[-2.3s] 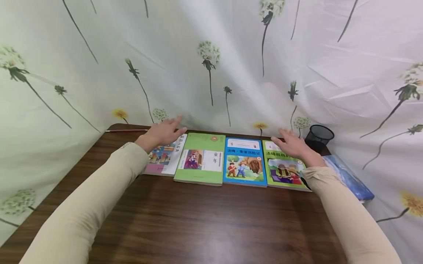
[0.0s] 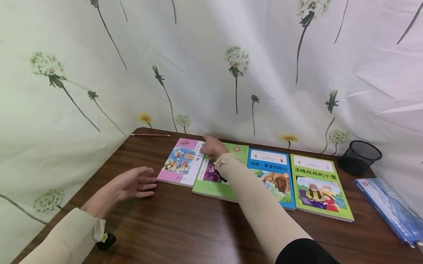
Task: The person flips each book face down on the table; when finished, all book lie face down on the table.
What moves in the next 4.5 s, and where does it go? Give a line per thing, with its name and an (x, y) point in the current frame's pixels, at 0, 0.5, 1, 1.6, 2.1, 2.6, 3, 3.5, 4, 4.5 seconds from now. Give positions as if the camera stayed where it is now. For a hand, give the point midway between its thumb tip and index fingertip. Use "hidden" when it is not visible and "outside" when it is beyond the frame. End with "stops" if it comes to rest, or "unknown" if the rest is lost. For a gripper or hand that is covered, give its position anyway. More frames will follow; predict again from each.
left hand: (144, 170) (144, 170) (149, 171) (156, 170) (155, 167) (155, 163) (159, 161) (164, 161) (170, 163) (175, 163)
right hand: (194, 143) (194, 143) (194, 143) (193, 141) (185, 138) (170, 139) (168, 138) (172, 132) (180, 131) (184, 126)

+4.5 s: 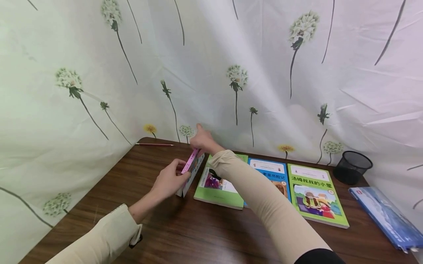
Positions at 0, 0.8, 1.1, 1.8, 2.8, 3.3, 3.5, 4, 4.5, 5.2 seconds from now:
pink book: (192, 169) (188, 168) (185, 165) (184, 163) (180, 169) (180, 169) (179, 169) (180, 169) stops
left hand: (180, 168) (168, 171) (166, 172) (159, 171) (153, 170) (153, 171) (151, 170) (152, 171) (153, 170) (156, 172)
right hand: (188, 135) (192, 136) (192, 134) (191, 139) (187, 150) (189, 149) (190, 150) (190, 151) (192, 150) (200, 146)

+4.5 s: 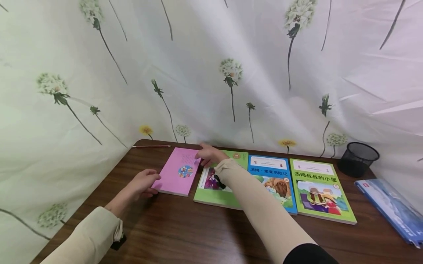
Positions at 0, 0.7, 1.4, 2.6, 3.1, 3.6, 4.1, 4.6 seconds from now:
left hand: (149, 174) (151, 176) (174, 178) (186, 189) stops
right hand: (189, 150) (197, 145) (228, 149) (232, 155) stops

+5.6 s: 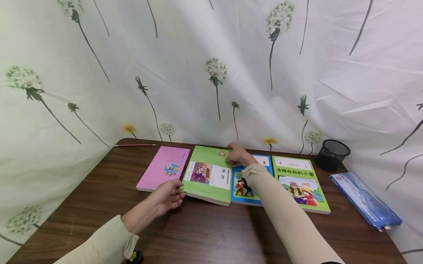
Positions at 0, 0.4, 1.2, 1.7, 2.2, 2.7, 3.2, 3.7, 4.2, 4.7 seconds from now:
left hand: (175, 186) (177, 186) (180, 182) (177, 182) (177, 181) (178, 181) (178, 182) (177, 179) (176, 178) (175, 175)

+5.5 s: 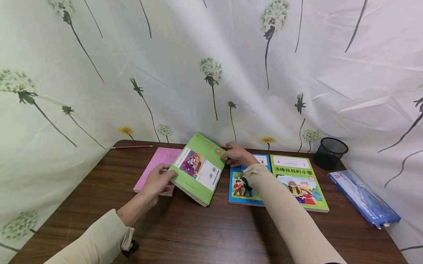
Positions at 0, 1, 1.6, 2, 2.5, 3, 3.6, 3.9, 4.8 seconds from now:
light green book with a white title band: (198, 168) (196, 166) (198, 165) (201, 165) (203, 165) (206, 166) (209, 168) (212, 168) (217, 169)
left hand: (167, 171) (165, 168) (168, 168) (173, 167) (177, 168) (184, 169) (191, 171) (195, 172) (209, 173)
right hand: (215, 150) (215, 149) (205, 147) (201, 140) (199, 132) (200, 128) (202, 128) (205, 128) (214, 127)

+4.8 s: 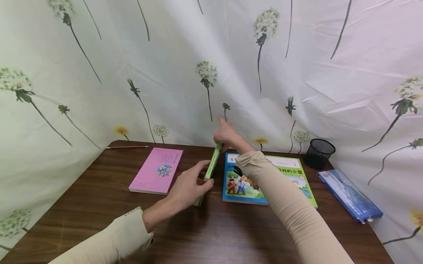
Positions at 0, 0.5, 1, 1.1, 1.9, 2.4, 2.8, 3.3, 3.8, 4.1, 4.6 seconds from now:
light green book with a white title band: (211, 167) (214, 164) (216, 163) (216, 163) (212, 167) (210, 165) (209, 163) (206, 164) (205, 168) (203, 170) (201, 172)
left hand: (204, 171) (209, 172) (211, 176) (211, 176) (188, 177) (182, 178) (179, 177) (176, 176) (172, 175) (171, 176) (167, 175)
right hand: (209, 127) (215, 127) (218, 130) (218, 130) (220, 132) (220, 131) (221, 133) (219, 137) (217, 140) (215, 142) (212, 145)

